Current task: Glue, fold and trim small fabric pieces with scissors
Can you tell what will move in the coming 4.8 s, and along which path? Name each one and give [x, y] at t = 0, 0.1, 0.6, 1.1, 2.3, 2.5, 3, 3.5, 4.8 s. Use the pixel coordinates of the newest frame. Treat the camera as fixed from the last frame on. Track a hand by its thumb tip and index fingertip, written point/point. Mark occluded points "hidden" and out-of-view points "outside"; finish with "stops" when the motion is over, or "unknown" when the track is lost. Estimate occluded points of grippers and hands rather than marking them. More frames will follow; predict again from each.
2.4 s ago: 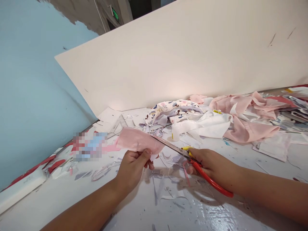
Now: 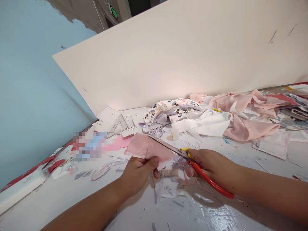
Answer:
red and yellow handled scissors: [191, 160] [190, 161] [190, 160] [190, 161] [195, 154] [199, 149] [202, 142] [196, 156] [192, 151]
pink and lilac fabric piece: [150, 149] [150, 149] [152, 150] [158, 157] [165, 163] [177, 179] [173, 156] [155, 136] [148, 134]
left hand: [158, 157]/[158, 175] [158, 157]/[158, 175] [160, 159]/[159, 177] [164, 165]/[161, 185] [167, 175]/[162, 182] [168, 186]/[165, 188] [165, 164]/[164, 162] [151, 149]/[150, 149] [145, 145]/[143, 145]
right hand: [187, 167]/[193, 170] [189, 167]/[192, 173] [185, 172]/[193, 171] [184, 172]/[193, 169] [188, 162]/[194, 169] [185, 161]/[197, 167] [187, 146]/[193, 158] [189, 160]/[202, 168] [187, 160]/[186, 160]

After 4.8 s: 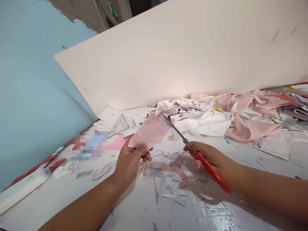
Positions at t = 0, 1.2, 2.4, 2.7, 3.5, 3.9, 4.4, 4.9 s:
red and yellow handled scissors: [194, 151] [193, 150] [195, 146] [195, 149] [186, 159] [196, 181] stops
pink and lilac fabric piece: [149, 133] [150, 133] [150, 133] [153, 140] [157, 167] [162, 173] [172, 158] [173, 160]
left hand: [146, 144]/[145, 145] [144, 142]/[142, 141] [143, 143]/[142, 143] [146, 148]/[145, 145] [152, 159]/[153, 153] [158, 161]/[157, 153] [162, 152]/[159, 157] [162, 153]/[159, 157]
right hand: [188, 160]/[187, 159] [188, 158]/[192, 162] [188, 156]/[190, 157] [187, 156]/[188, 157] [194, 166]/[198, 165] [182, 175]/[182, 175] [183, 157]/[189, 158] [182, 157]/[188, 158]

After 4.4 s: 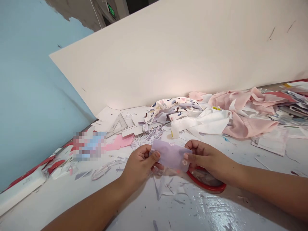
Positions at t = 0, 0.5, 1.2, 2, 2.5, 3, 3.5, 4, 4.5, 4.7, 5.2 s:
pink and lilac fabric piece: [171, 157] [172, 159] [172, 160] [175, 160] [171, 154] [172, 155] [168, 151] [185, 165] [180, 183] [161, 152] [164, 146]
left hand: [161, 151]/[158, 156] [161, 152]/[158, 156] [160, 151]/[156, 158] [164, 155]/[163, 156] [165, 155]/[165, 154] [165, 158]/[164, 156] [160, 151]/[160, 149] [163, 174]/[172, 167] [168, 164]/[165, 167] [149, 142]/[147, 142] [154, 150]/[152, 144]
right hand: [182, 155]/[188, 156] [181, 156]/[187, 157] [181, 148]/[189, 156] [181, 147]/[188, 154] [179, 154]/[181, 154] [180, 153]/[179, 153] [181, 149]/[184, 155] [181, 159]/[176, 156] [179, 184]/[175, 177] [186, 161]/[186, 164] [193, 137]/[193, 139]

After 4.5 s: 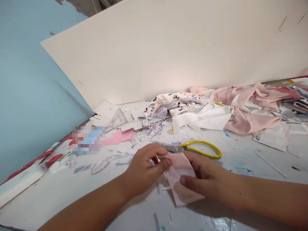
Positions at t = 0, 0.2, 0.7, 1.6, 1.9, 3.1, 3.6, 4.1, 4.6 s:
pink and lilac fabric piece: [182, 178] [162, 146] [165, 141] [166, 143] [166, 143] [173, 153] [173, 154] [172, 158] [172, 155]
small white fabric piece: hidden [192, 132] [192, 132] [192, 132] [195, 132] [174, 152] [173, 154] [172, 157] [171, 153]
left hand: [170, 159]/[167, 162] [150, 136]/[148, 137] [154, 144]/[153, 139] [156, 145]/[153, 141] [156, 145]/[154, 141] [166, 163]/[170, 142] [171, 170]/[173, 145] [173, 170]/[171, 149] [173, 159]/[169, 146]
right hand: [181, 178]/[176, 171] [188, 155]/[188, 158] [194, 132]/[194, 134] [201, 124]/[197, 112] [205, 127]/[196, 115] [183, 152]/[179, 136] [183, 156]/[176, 143] [179, 162]/[174, 148] [183, 157]/[176, 145]

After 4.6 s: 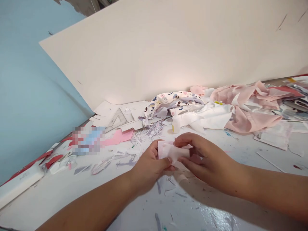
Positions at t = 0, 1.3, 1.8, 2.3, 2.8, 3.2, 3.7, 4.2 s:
pink and lilac fabric piece: [173, 155] [172, 151] [172, 150] [170, 150] [178, 174] [171, 167] [163, 160] [163, 160]
small white fabric piece: [172, 153] [167, 151] [166, 150] [163, 148] [176, 161] [172, 150] [170, 145] [163, 142]
left hand: [174, 158]/[170, 146] [165, 146]/[162, 144] [162, 144]/[161, 142] [161, 143]/[158, 140] [173, 156]/[167, 145] [164, 149]/[161, 140] [170, 151]/[167, 149] [162, 143]/[158, 140]
right hand: [184, 157]/[177, 145] [182, 146]/[185, 144] [182, 145]/[184, 143] [184, 144]/[185, 142] [179, 146]/[176, 151] [182, 137]/[184, 142] [179, 143]/[184, 143] [181, 148]/[182, 151]

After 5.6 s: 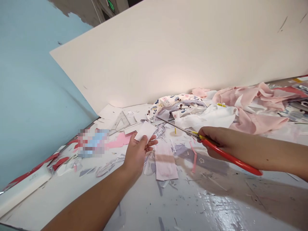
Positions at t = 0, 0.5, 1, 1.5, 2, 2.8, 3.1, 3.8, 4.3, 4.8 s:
red and yellow handled scissors: [202, 139] [197, 147] [195, 153] [195, 153] [195, 154] [194, 154] [194, 156] [193, 157] [194, 157] [195, 150]
small white fabric piece: [145, 132] [143, 132] [150, 137] [153, 142] [153, 142] [152, 140] [151, 141] [152, 139] [157, 144] [157, 145]
left hand: [146, 135]/[139, 132] [144, 135]/[136, 131] [150, 139]/[146, 137] [155, 143]/[154, 143] [154, 144]/[152, 144] [153, 142]/[149, 139] [152, 142]/[151, 140] [153, 142]/[149, 140] [158, 146]/[153, 147] [158, 145]/[155, 147]
right hand: [207, 148]/[213, 150] [195, 165]/[204, 161] [192, 171]/[202, 164] [199, 174]/[202, 166] [195, 169]/[200, 166] [188, 169]/[200, 170] [186, 169]/[200, 171] [192, 168]/[195, 171] [191, 168]/[196, 172] [186, 159]/[199, 165]

